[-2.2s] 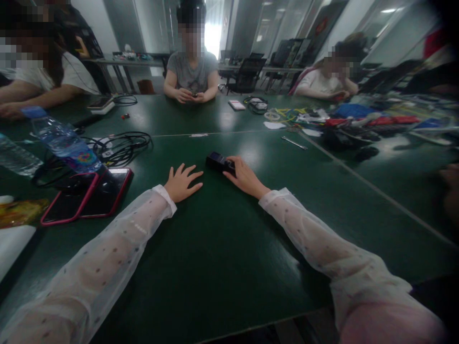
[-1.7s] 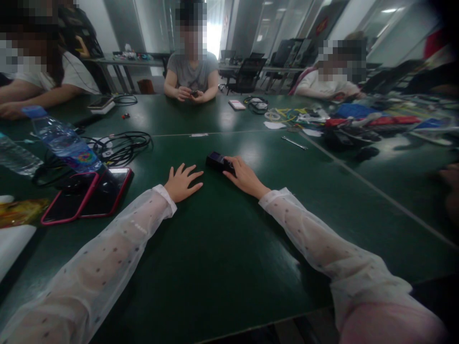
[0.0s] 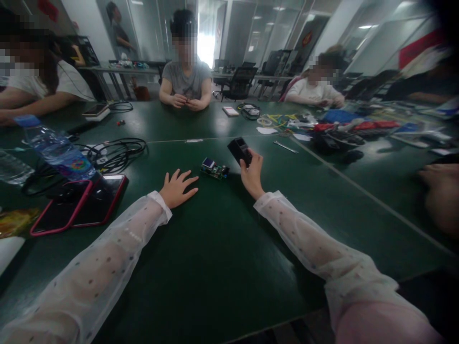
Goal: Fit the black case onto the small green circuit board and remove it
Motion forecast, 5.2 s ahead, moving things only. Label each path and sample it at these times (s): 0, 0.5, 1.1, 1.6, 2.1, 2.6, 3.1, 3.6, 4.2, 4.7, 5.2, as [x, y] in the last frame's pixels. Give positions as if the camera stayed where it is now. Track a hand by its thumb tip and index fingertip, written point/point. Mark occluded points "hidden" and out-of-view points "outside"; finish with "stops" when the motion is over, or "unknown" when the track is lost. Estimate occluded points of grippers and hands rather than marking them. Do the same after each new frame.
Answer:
black plastic case: [240, 152] [239, 157] [232, 153] [212, 169] stops
right hand: [244, 159]/[249, 148] [240, 162]/[246, 152] [237, 161]/[240, 149] [220, 176]/[218, 162] [219, 178]/[216, 164] [218, 182]/[214, 166] [217, 183]/[214, 168] [218, 182]/[214, 167] stops

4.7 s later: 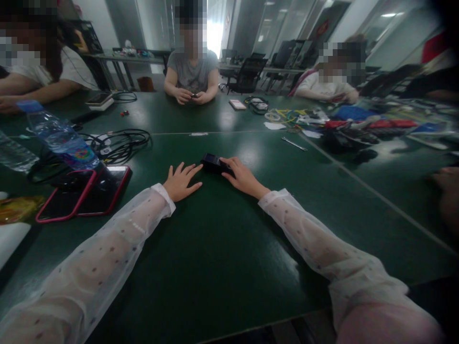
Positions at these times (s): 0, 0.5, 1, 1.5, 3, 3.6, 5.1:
black plastic case: [217, 164] [216, 164] [221, 158] [247, 148] [241, 160] [245, 165] [248, 170]
small green circuit board with screen: [216, 165] [216, 165] [216, 165] [216, 165] [216, 165] [217, 169] [213, 187]
left hand: [202, 183]/[202, 165] [202, 183]/[200, 170] [202, 184]/[200, 170] [201, 183]/[200, 170] [200, 182]/[199, 170] [195, 182]/[195, 173] [190, 206]/[192, 191]
right hand: [224, 175]/[220, 159] [224, 175]/[220, 160] [229, 168]/[229, 151] [247, 157]/[254, 148] [243, 166]/[247, 156] [222, 186]/[217, 172] [250, 179]/[256, 164]

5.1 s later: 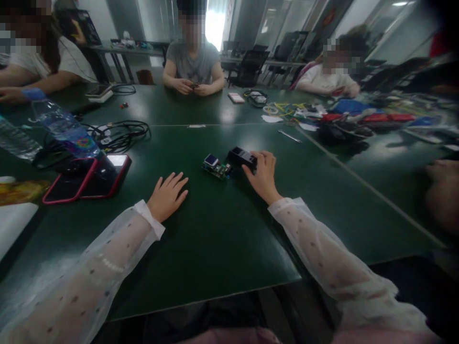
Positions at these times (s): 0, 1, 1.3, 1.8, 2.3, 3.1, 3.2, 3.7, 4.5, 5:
black plastic case: [242, 159] [215, 170] [211, 175] [209, 172] [246, 152] [246, 159] [247, 158] [238, 154] [210, 173] [211, 174]
right hand: [244, 167]/[249, 153] [222, 182]/[220, 166] [220, 186]/[215, 169] [221, 184]/[218, 167] [247, 163]/[256, 151] [245, 166]/[255, 157] [244, 166]/[255, 156] [241, 166]/[248, 154] [219, 185]/[218, 164] [219, 185]/[217, 165]

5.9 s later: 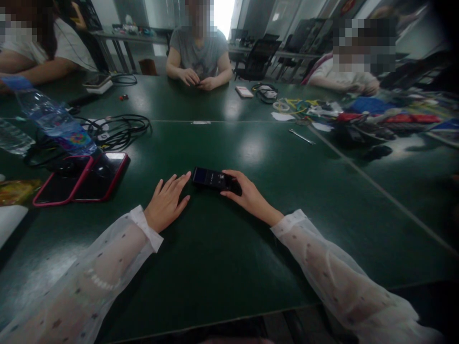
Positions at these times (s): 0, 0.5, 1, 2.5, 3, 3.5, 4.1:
black plastic case: [215, 181] [215, 184] [216, 185] [217, 183] [218, 179] [219, 177] [244, 154]
left hand: [188, 196]/[188, 173] [188, 196]/[189, 173] [188, 196]/[191, 175] [188, 196]/[190, 176] [188, 196]/[189, 176] [188, 196]/[190, 179] [188, 197]/[190, 183]
right hand: [224, 195]/[223, 172] [223, 196]/[223, 176] [226, 195]/[225, 177] [226, 194]/[226, 175] [226, 192]/[227, 173] [228, 190]/[226, 168] [248, 171]/[258, 152]

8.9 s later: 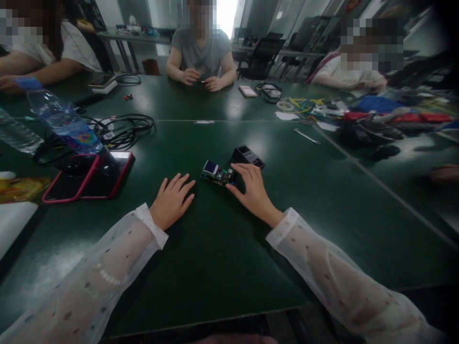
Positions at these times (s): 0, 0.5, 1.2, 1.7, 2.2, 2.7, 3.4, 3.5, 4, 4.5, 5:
black plastic case: [247, 159] [247, 159] [249, 161] [234, 171] [219, 174] [216, 183] [214, 190] stops
small green circuit board with screen: [217, 174] [212, 180] [213, 184] [213, 184] [213, 184] hidden hidden hidden hidden hidden hidden
left hand: [192, 196]/[195, 182] [192, 196]/[194, 183] [192, 195]/[193, 183] [192, 195]/[193, 183] [192, 196]/[194, 183] [193, 195]/[190, 170] [191, 195]/[193, 175] stops
right hand: [230, 185]/[231, 165] [230, 187]/[226, 170] [249, 171]/[254, 156] [240, 184]/[240, 164] [229, 189]/[228, 165] [224, 195]/[221, 173] [224, 200]/[220, 181] [224, 200]/[220, 181] [224, 199]/[220, 180] [223, 202]/[220, 180] [223, 200]/[220, 176]

